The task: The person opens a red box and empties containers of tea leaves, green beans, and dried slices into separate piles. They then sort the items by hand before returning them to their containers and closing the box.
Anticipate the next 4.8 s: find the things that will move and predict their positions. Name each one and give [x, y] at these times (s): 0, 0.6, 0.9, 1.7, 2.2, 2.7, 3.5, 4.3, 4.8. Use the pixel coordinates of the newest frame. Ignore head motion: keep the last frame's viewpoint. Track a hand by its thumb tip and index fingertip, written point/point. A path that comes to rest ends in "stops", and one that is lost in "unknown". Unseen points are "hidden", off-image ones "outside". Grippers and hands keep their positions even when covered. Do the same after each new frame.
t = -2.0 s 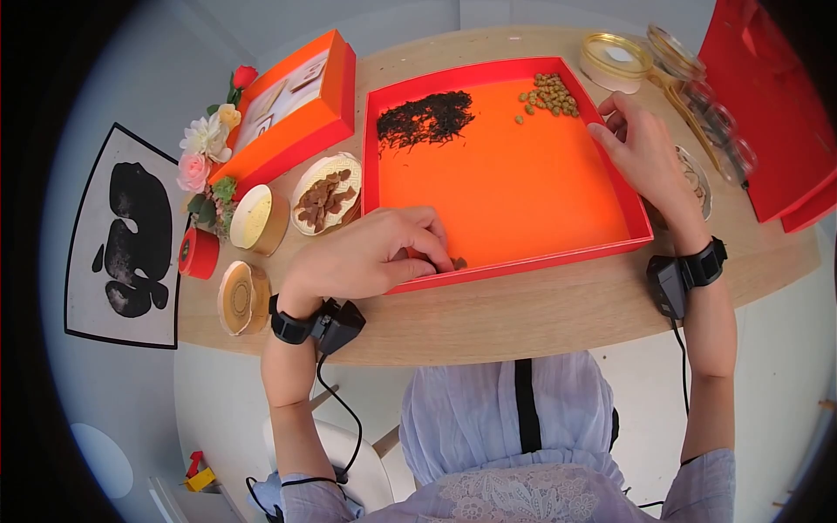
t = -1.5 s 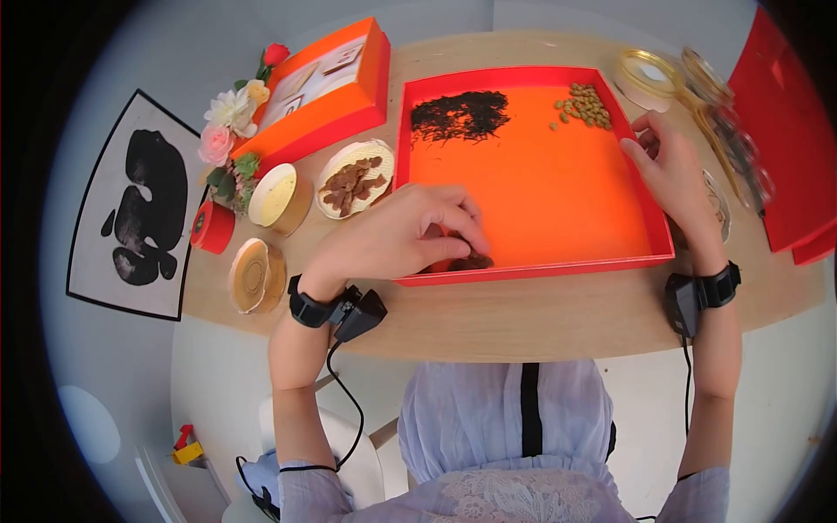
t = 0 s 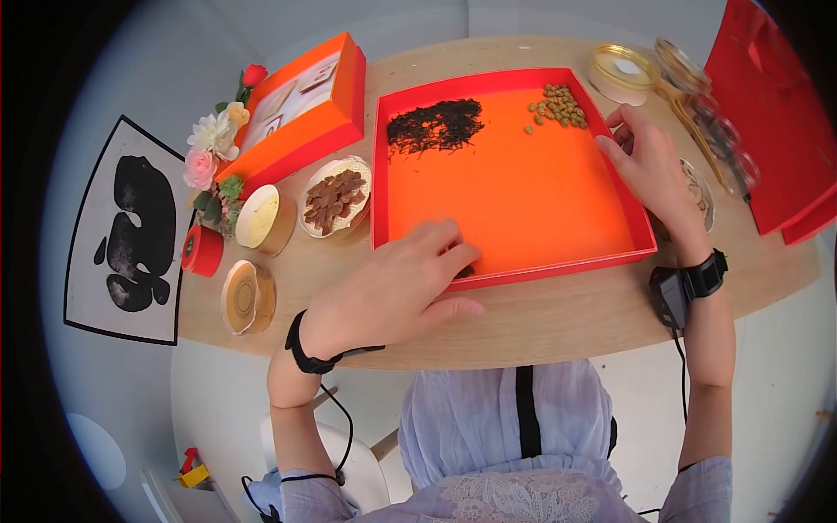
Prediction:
left hand: [474, 308]/[470, 257] [502, 326]/[524, 260] [485, 318]/[479, 277] [452, 324]/[460, 273] [465, 336]/[459, 271] [429, 272]/[451, 255] [419, 279]/[472, 251] [438, 285]/[446, 276] [440, 282]/[435, 272]

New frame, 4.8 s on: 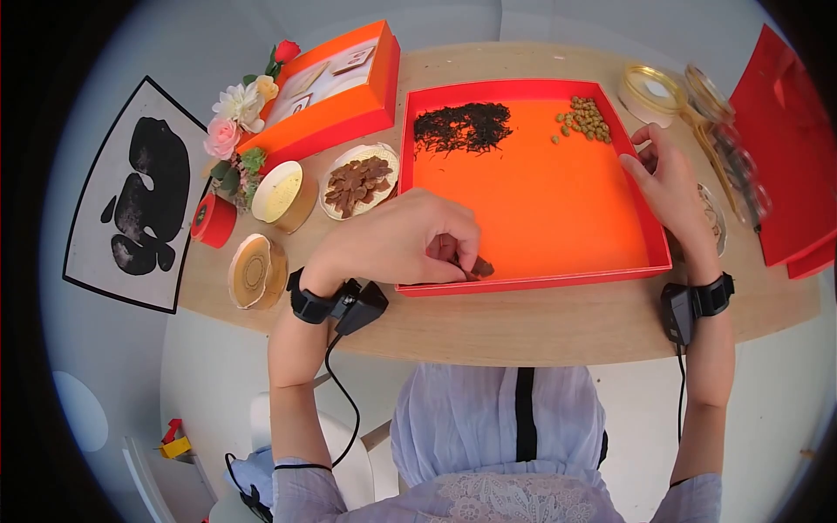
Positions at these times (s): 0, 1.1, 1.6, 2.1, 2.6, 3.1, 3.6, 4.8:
pinch of brown dried slices: [479, 268] [479, 268] [479, 268] [477, 264] [468, 256] [452, 236] [344, 171] hidden
left hand: [460, 275]/[456, 264] [443, 254]/[465, 238] [444, 270]/[492, 245] [464, 272]/[487, 266] [456, 265]/[467, 258] [432, 237]/[447, 231] [334, 176]/[341, 171] [397, 173]/[410, 147]

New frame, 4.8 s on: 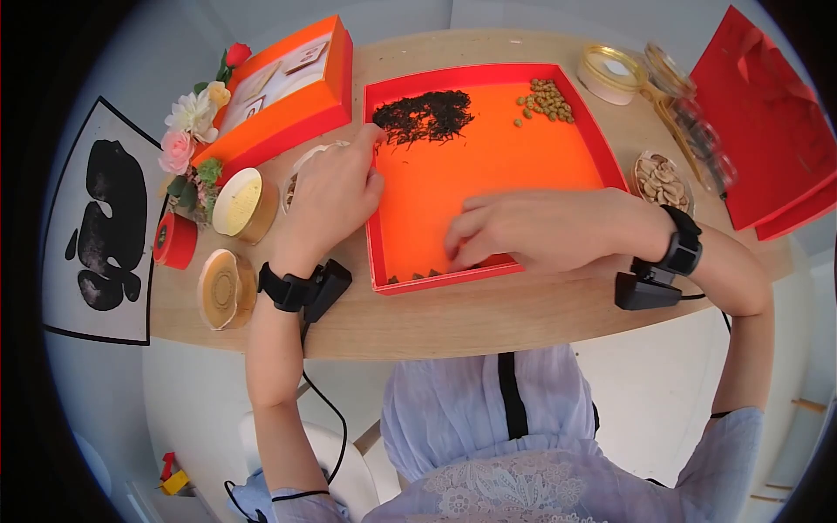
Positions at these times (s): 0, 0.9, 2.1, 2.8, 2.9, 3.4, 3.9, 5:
bunch of brown dried slices: [464, 263] [466, 257] [310, 178] hidden hidden hidden hidden hidden
bunch of small brown dried slices: [421, 276] [421, 276] [421, 276] [421, 276] [421, 276] [438, 267] [424, 270] [402, 259]
left hand: [364, 168]/[375, 141] [366, 169]/[376, 145] [271, 101]/[285, 106] [377, 149]/[365, 146] [381, 153]/[367, 152] [379, 156]/[365, 157] stops
right hand: [507, 262]/[459, 267] [478, 263]/[458, 270] [332, 165]/[313, 169] [508, 248]/[461, 248] [495, 254]/[460, 255] [467, 254]/[465, 250] [448, 262]/[423, 236] [414, 264]/[404, 221]

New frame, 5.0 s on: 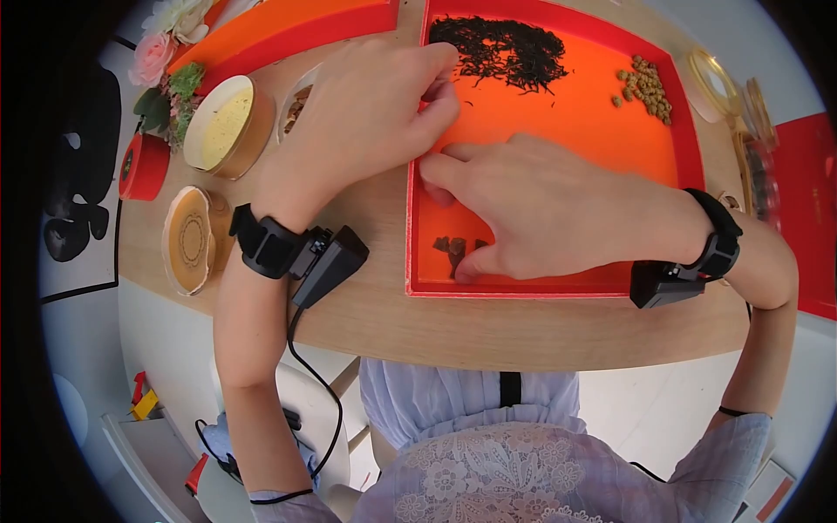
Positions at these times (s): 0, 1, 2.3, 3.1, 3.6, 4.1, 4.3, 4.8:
bunch of small brown dried slices: [455, 248] [450, 235] [447, 239] [448, 255] [450, 250] [335, 108] [327, 92] [327, 92]
left hand: [437, 86]/[420, 82] [440, 87]/[423, 83] [441, 88]/[416, 92] [442, 89]/[414, 89] [442, 83]/[415, 82] outside/[289, 6] outside/[296, 11] [322, 52]/[315, 48]
right hand: [469, 257]/[464, 193] [480, 220]/[475, 209] [470, 244]/[453, 231] [461, 262]/[457, 253] [459, 262]/[463, 252] [351, 119]/[352, 109] [344, 104]/[323, 97] [537, 146]/[535, 122]

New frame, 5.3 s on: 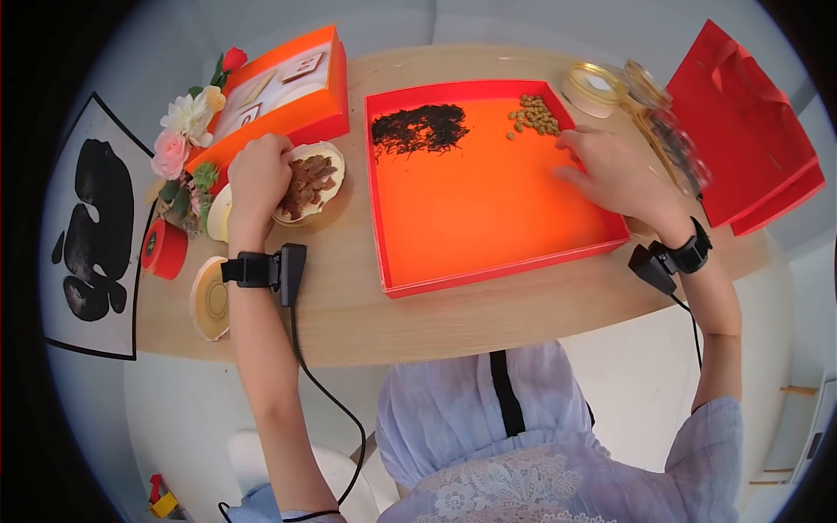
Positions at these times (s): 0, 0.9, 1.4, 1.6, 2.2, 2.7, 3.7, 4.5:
empty round gold container: [212, 298] [212, 298] [212, 298] [212, 298] [217, 293] [335, 224] [629, 141] [601, 148]
left hand: [286, 152]/[286, 151] [258, 142]/[257, 138] [186, 267]/[179, 259] [190, 276]/[191, 273] [178, 293]/[182, 284] [253, 196]/[258, 186] [599, 115]/[595, 124] [578, 106]/[572, 107]
right hand: [565, 171]/[570, 147] [576, 141]/[567, 121] [579, 144]/[568, 127] [584, 141]/[571, 125] [590, 149]/[581, 129] [618, 169]/[620, 136] [622, 217]/[618, 215] [679, 184]/[676, 168]

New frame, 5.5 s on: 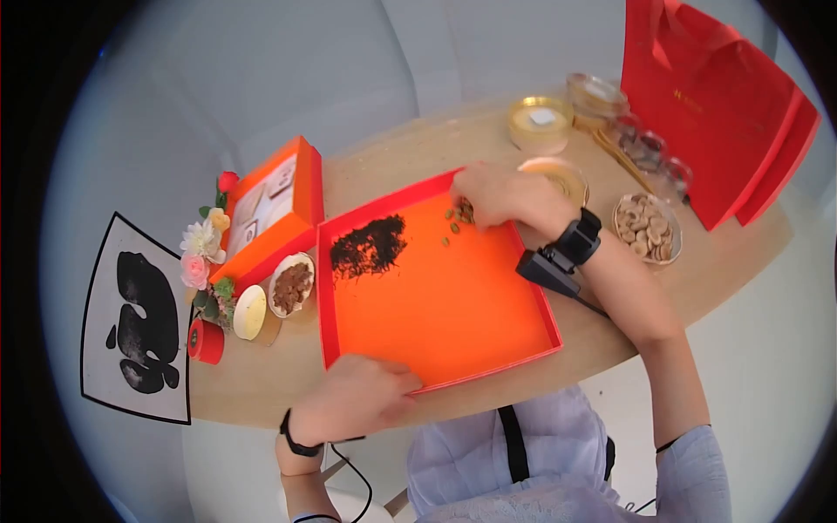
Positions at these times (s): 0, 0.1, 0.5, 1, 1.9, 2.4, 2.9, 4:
handful of green beans: [466, 208] [466, 208] [468, 211] [466, 207] [463, 205] [455, 203] [467, 188] [478, 193]
left hand: [401, 404]/[398, 386] [390, 374]/[391, 350] [349, 260]/[349, 266] [341, 241]/[343, 249] stops
right hand: [484, 230]/[464, 209] [481, 221]/[466, 203] [476, 217]/[465, 207] [476, 208]/[467, 205] [468, 212]/[468, 206] [454, 208]/[458, 204] [465, 195]/[467, 193] [487, 200]/[473, 194]

